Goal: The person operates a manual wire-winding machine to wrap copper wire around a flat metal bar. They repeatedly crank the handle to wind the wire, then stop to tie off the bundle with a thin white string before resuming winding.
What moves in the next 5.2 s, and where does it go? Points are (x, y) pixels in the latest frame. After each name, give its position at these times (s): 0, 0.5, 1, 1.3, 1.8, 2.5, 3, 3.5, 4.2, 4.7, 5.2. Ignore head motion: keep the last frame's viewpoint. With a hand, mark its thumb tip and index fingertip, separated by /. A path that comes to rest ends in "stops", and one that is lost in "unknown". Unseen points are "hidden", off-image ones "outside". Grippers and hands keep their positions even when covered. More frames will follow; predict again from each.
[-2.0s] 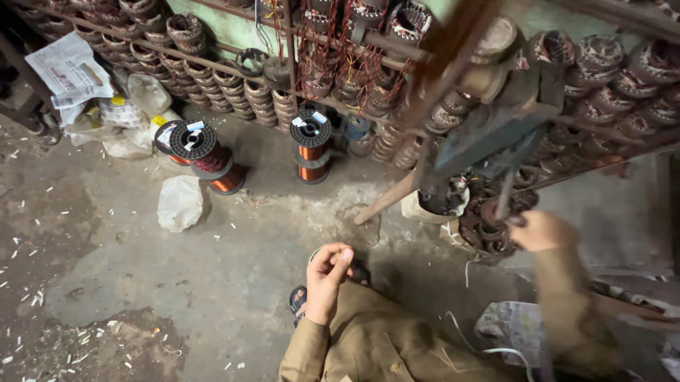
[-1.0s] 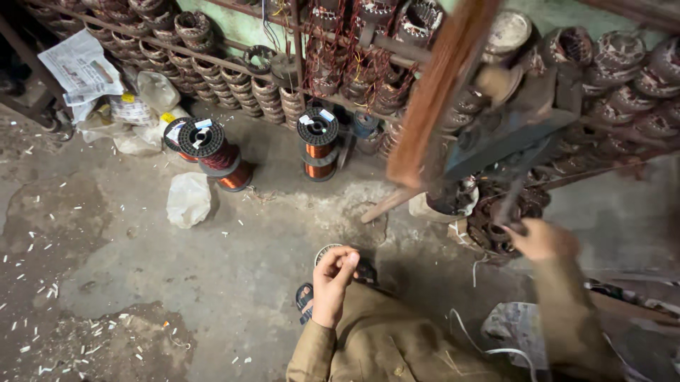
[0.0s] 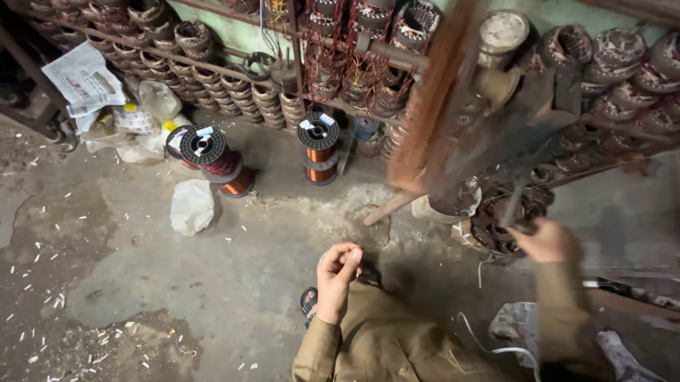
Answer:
metal crank handle: (521, 226) (523, 228) (526, 229) (607, 115) (495, 197) (519, 214) (539, 228) (564, 188) (603, 125) (491, 196) hidden
flat metal winding bar with copper coil: (441, 90) (471, 111) (470, 86) (459, 78) (440, 88) (434, 91) (473, 111) (454, 77) (431, 95) (464, 101) (439, 88)
right hand: (506, 226)/(525, 227) (537, 117)/(561, 109) (521, 226)/(532, 221) (591, 140)/(606, 121) (473, 203)/(501, 188) (522, 125)/(538, 118) (535, 232)/(546, 223) (524, 141)/(543, 135) (591, 147)/(605, 132) (487, 198)/(495, 188) (592, 142)/(602, 130)

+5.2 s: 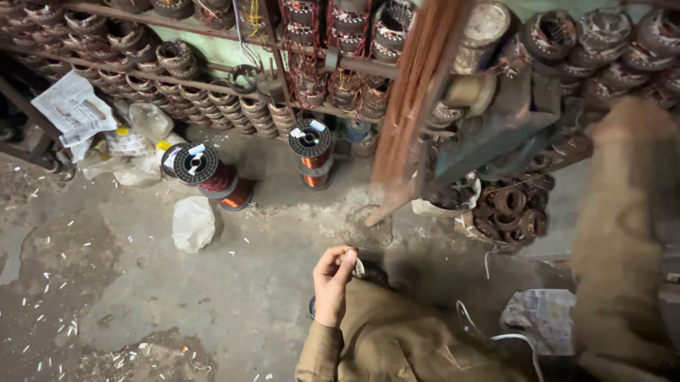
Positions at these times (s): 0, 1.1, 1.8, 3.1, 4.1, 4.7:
metal crank handle: hidden hidden (584, 152) (592, 109) (496, 203) (493, 199)
flat metal winding bar with copper coil: (425, 85) (420, 81) (439, 91) (424, 74) (437, 63) (419, 61)
thin copper wire strand: (353, 253) (355, 252) (350, 248) (358, 243) (373, 218) (371, 202)
left hand: (352, 254)/(354, 252) (354, 254)/(355, 251) (349, 250)/(352, 247) (357, 248)/(359, 244) (372, 220)/(375, 219) (367, 213)/(371, 207)
right hand: (586, 127)/(595, 114) (542, 108)/(554, 96) (567, 168)/(588, 149) (569, 113)/(590, 96) (489, 206)/(499, 193) (480, 207)/(511, 180)

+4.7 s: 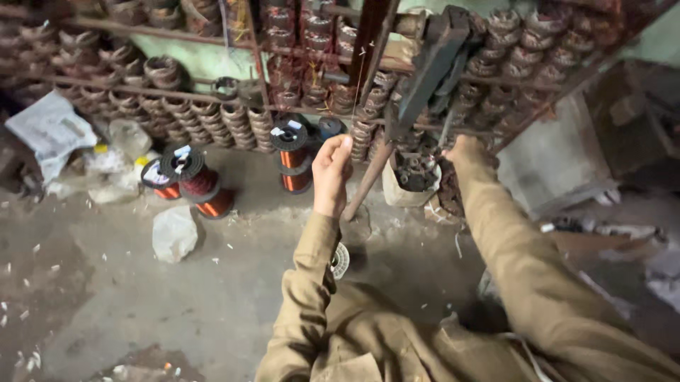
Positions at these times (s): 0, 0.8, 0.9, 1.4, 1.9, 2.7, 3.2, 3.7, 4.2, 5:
metal crank handle: (445, 146) (458, 151) (460, 151) (467, 154) (491, 136) (511, 119) (508, 74) hidden hidden (500, 123)
flat metal winding bar with copper coil: (374, 42) (382, 37) (381, 42) (394, 62) (407, 26) (378, 74) (382, 91) (394, 63) (380, 73) (380, 80)
thin copper wire strand: (351, 134) (340, 205) (343, 199) (352, 202) (341, 187) (342, 184) (345, 182) (345, 194) (344, 210) (342, 181)
left hand: (349, 141)/(351, 140) (338, 207)/(341, 205) (341, 201)/(344, 200) (351, 201)/(353, 200) (339, 187)/(341, 187) (341, 184)/(344, 186) (345, 182)/(346, 182) (345, 195)/(347, 193) (344, 212)/(345, 211) (342, 182)/(346, 182)
right hand: (436, 154)/(456, 130) (413, 43)/(417, 10) (430, 35)/outside (466, 156)/(479, 139) (505, 128)/(514, 105) (523, 111)/(518, 98) (505, 70)/(508, 58) (471, 84)/(478, 72) (428, 115)/(443, 106) (500, 123)/(509, 115)

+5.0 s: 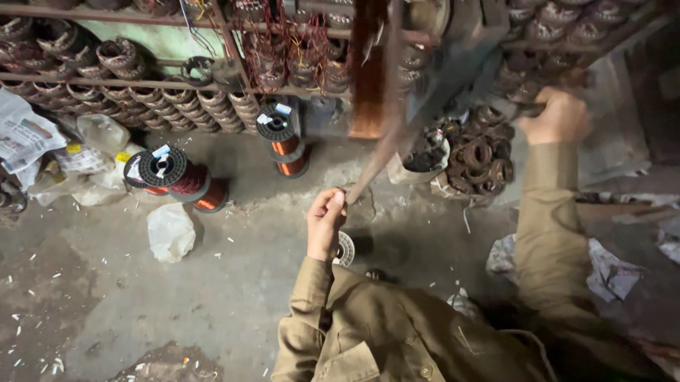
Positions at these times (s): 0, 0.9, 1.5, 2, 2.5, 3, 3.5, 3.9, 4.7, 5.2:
metal crank handle: (525, 109) (523, 113) (522, 116) (491, 135) (465, 152) (539, 50) (517, 104) (502, 142) (519, 108) (530, 85)
flat metal winding bar with copper coil: (377, 58) (428, 53) (373, 48) (376, 55) (376, 52) (374, 39) (400, 19) (404, 32) (407, 43) (370, 22)
thin copper wire strand: (340, 194) (342, 222) (340, 205) (338, 194) (340, 215) (341, 194) (334, 211) (339, 206) (338, 212) (339, 201)
left hand: (340, 196)/(344, 195) (342, 224)/(343, 221) (337, 206)/(341, 204) (337, 195)/(340, 194) (339, 216)/(341, 214) (339, 197)/(342, 195) (334, 213)/(335, 211) (338, 207)/(340, 204) (337, 215)/(338, 213) (338, 204)/(340, 201)
right hand: (525, 109)/(537, 99) (441, 102)/(452, 89) (518, 115)/(530, 107) (495, 55)/(507, 50) (461, 148)/(469, 144) (535, 52)/(544, 39) (438, 100)/(449, 94) (498, 141)/(510, 130) (439, 115)/(449, 105) (521, 93)/(536, 83)

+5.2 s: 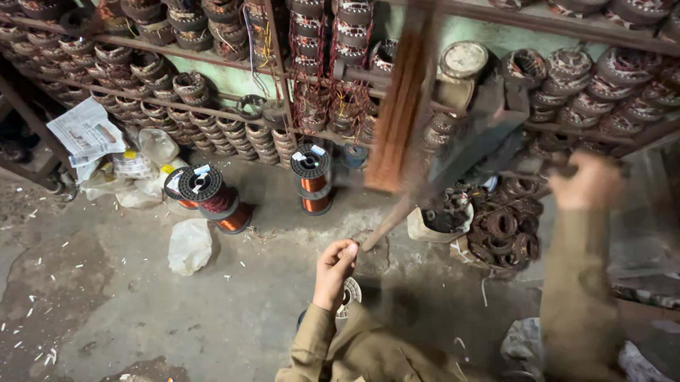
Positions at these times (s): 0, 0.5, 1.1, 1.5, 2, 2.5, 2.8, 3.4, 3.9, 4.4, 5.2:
metal crank handle: (558, 168) (556, 172) (555, 176) (533, 201) (508, 228) (526, 205) (537, 189) (562, 156) (528, 195) (500, 228) (555, 117)
flat metal winding bar with copper coil: (409, 90) (416, 82) (416, 88) (413, 93) (408, 100) (415, 89) (451, 119) (411, 90) (448, 118) (416, 82) (405, 104)
right hand: (548, 173)/(564, 166) (483, 149)/(495, 142) (550, 179)/(565, 172) (513, 135)/(521, 133) (506, 231)/(517, 221) (526, 129)/(544, 120) (466, 167)/(477, 163) (554, 159)/(568, 153) (476, 156)/(485, 151) (497, 230)/(507, 223) (540, 121)/(562, 101)

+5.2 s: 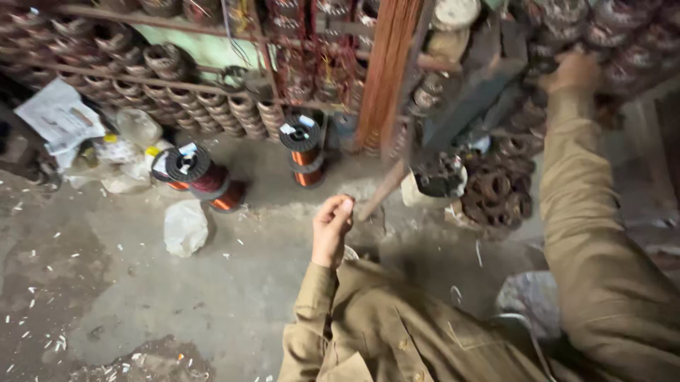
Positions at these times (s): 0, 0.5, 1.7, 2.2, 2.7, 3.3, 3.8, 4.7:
metal crank handle: (547, 68) hidden (569, 102) (535, 88) hidden hidden (475, 169) (481, 162)
flat metal winding bar with copper coil: (393, 64) (407, 49) (393, 74) (386, 96) (412, 68) (404, 62) (395, 94) (402, 58)
thin copper wire strand: (350, 203) (349, 200) (350, 208) (344, 204) (343, 205) (349, 196) (353, 182) (350, 196)
left hand: (348, 203)/(351, 202) (348, 202)/(351, 201) (351, 208)/(353, 206) (344, 204)/(347, 203) (343, 205)/(347, 204) (348, 198)/(351, 197) (353, 186)/(356, 184) (352, 197)/(353, 200)
right hand: (532, 73)/(554, 50) (458, 132)/(472, 122) (569, 100)/(576, 85) (531, 80)/(542, 70) (506, 97)/(511, 93) (461, 145)/(475, 136) (463, 168)/(478, 157) (422, 185)/(423, 185)

